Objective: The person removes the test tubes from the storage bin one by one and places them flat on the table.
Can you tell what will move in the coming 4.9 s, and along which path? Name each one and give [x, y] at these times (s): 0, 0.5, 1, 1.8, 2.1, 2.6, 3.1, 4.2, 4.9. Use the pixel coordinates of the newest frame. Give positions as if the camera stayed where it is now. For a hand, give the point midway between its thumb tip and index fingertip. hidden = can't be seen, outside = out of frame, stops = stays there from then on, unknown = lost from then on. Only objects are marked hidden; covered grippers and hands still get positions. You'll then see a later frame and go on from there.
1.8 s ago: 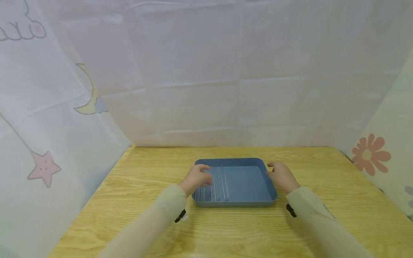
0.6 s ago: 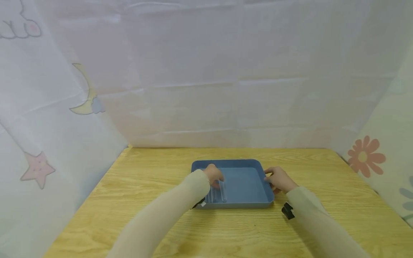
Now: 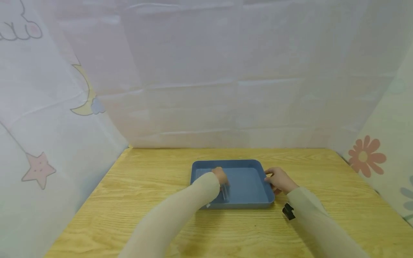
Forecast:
clear test tube: [223, 186] [221, 185] [221, 182] [215, 180] [214, 180] [207, 179] [201, 179] [187, 178] [180, 179]
left hand: [230, 181] [228, 183] [229, 180] [221, 175] [220, 174] [213, 173] [207, 173] [192, 174] [186, 176]

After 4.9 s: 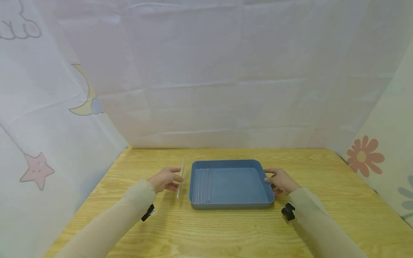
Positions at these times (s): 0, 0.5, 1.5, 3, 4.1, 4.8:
left hand: [185, 176] [184, 179] [184, 180] [185, 183] [176, 179] [182, 177]

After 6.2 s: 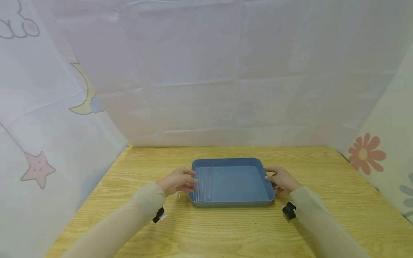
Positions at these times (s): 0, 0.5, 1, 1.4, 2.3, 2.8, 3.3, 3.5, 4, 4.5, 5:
left hand: [200, 179] [206, 179] [211, 179] [215, 179] [216, 177] [220, 180] [221, 181] [221, 181] [223, 178] [220, 174] [215, 173]

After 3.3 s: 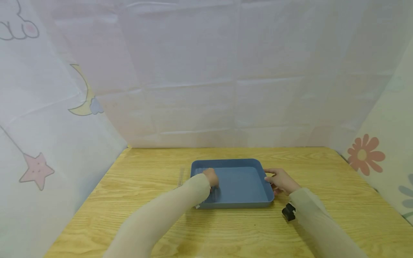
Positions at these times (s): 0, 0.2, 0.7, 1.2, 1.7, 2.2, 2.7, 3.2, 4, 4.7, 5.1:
clear test tube: [213, 185] [214, 184] [215, 179] [213, 177] [208, 177] [203, 177] [196, 176] [191, 176] [183, 174] [173, 177] [170, 178]
left hand: [221, 182] [221, 182] [222, 179] [219, 175] [214, 174] [209, 172] [202, 171] [195, 171] [187, 171] [177, 174] [175, 175]

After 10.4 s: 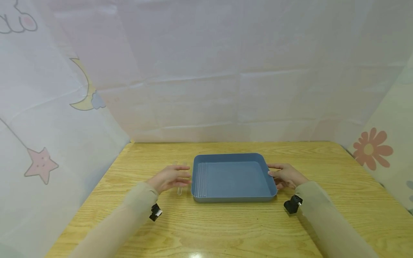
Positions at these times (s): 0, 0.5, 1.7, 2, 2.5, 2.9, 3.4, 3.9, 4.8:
clear test tube: [205, 180] [205, 180] [205, 180] [205, 180] [209, 180] [210, 180] [212, 180] [214, 179] [212, 174]
left hand: [193, 173] [199, 173] [208, 173] [210, 173] [213, 174] [215, 175] [218, 178] [220, 177] [218, 170]

